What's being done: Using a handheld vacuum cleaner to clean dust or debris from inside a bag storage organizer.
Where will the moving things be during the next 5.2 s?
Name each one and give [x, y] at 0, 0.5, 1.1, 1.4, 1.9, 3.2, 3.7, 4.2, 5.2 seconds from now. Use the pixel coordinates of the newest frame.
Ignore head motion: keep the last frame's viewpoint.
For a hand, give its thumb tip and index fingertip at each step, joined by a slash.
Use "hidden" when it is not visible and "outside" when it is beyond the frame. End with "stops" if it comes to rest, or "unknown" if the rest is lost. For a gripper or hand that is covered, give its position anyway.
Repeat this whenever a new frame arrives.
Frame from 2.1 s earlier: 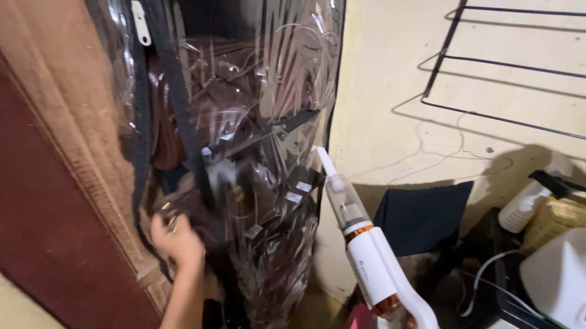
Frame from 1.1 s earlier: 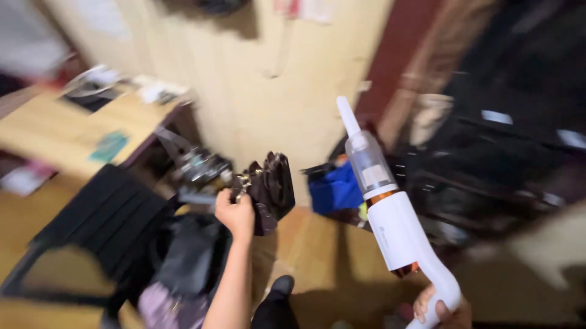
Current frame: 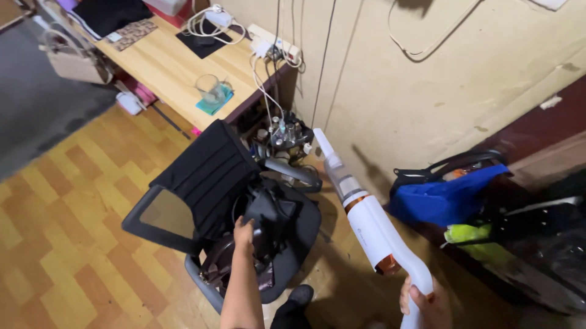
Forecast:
white and copper handheld vacuum: [372, 227] [511, 206] outside outside outside outside outside outside outside
clear plastic and black bag organizer: [549, 247] [549, 247] [549, 247] [549, 247] outside outside outside outside outside
left hand: [255, 218]/[242, 214] [444, 255]/[451, 237] [506, 170]/[501, 191] [520, 116]/[521, 133] [572, 41]/[555, 68] outside outside outside outside
right hand: [410, 290]/[406, 283] [437, 303]/[443, 283] [520, 192]/[537, 174] outside outside outside outside outside outside

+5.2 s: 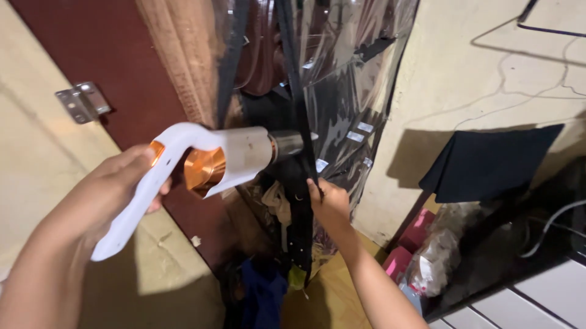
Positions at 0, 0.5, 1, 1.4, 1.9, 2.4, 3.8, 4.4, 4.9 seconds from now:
white and copper handheld vacuum: [227, 157] [192, 193] [274, 148] [239, 165] [179, 209] [257, 167] [170, 223] [264, 162] [299, 139]
left hand: [148, 151]/[170, 165] [91, 209]/[123, 216] [239, 148]/[251, 153] [190, 167]/[210, 175] [79, 224]/[113, 221] [215, 173]/[230, 182] [43, 242]/[80, 237] [211, 161]/[228, 167] [263, 140]/[273, 141]

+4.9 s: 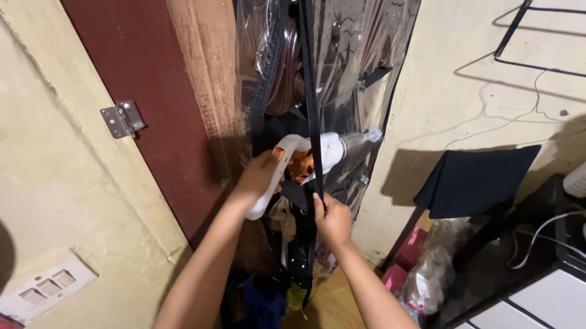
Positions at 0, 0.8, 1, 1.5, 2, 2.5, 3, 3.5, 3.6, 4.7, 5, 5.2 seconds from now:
white and copper handheld vacuum: [307, 155] [187, 233] [201, 228] [289, 171] [246, 185] [171, 255] [228, 203] [287, 165] [299, 155] [175, 260] [226, 226] [262, 198]
left hand: [274, 156]/[282, 157] [58, 250]/[93, 245] [87, 244]/[116, 244] [249, 177]/[257, 176] [181, 192]/[196, 195] [36, 322]/[62, 302] [164, 229]/[179, 217] [265, 175]/[268, 169] [278, 162]/[279, 159] [42, 310]/[71, 291] [142, 251]/[162, 249] [207, 206]/[221, 209]

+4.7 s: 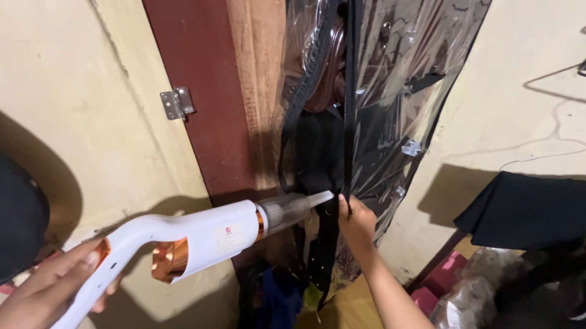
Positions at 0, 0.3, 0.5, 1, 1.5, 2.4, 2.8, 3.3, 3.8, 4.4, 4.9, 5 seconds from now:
white and copper handheld vacuum: [206, 236] [255, 212] [292, 190] [309, 179] [218, 221] [314, 168] [320, 167] [210, 225] [206, 240] outside outside outside
clear plastic and black bag organizer: [374, 133] [374, 132] [371, 130] [371, 132] [376, 131] [373, 130] [370, 131] [379, 131] [385, 128] [344, 122] hidden hidden
left hand: [97, 256]/[120, 246] [179, 220]/[196, 223] [240, 190]/[252, 195] [263, 171]/[275, 175] [129, 216]/[154, 220] [273, 158]/[286, 163] [278, 160]/[289, 160] [119, 232]/[140, 227] [110, 256]/[136, 249] outside outside unknown
right hand: [341, 196]/[343, 202] [341, 196]/[343, 203] [343, 196]/[345, 204] [342, 195]/[345, 203] [342, 195]/[345, 203] [341, 195]/[346, 205] [342, 196]/[346, 206] [342, 195]/[344, 202] [342, 195]/[345, 202] [330, 217]/[338, 211] outside outside

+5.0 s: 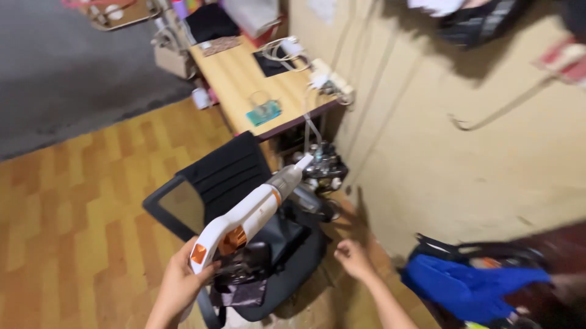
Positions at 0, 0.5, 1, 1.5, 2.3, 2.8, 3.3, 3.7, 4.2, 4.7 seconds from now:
white and copper handheld vacuum: [249, 213] [214, 221] [297, 239] [313, 262] outside outside outside outside outside outside
dark brown leather handbag: [244, 263] [244, 263] [244, 263] [240, 259] [328, 263] outside outside outside outside outside
left hand: [221, 265]/[217, 244] [190, 266]/[187, 246] [263, 276]/[265, 265] [237, 257]/[235, 259] [317, 261]/[311, 252] outside outside outside outside outside
right hand: [336, 252]/[340, 246] [250, 236]/[238, 238] [285, 280]/[292, 275] [312, 308]/[320, 302] outside outside outside outside outside outside

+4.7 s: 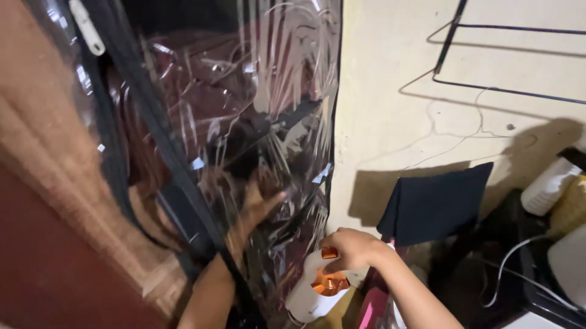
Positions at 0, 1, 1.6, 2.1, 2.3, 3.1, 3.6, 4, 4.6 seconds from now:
white and copper handheld vacuum: [313, 291] outside outside outside outside outside outside outside outside
dark brown leather handbag: [266, 178] hidden hidden hidden hidden [302, 160] stops
left hand: [279, 192]/[257, 171] outside outside unknown
right hand: [329, 275]/[329, 255] outside outside outside outside outside outside outside outside

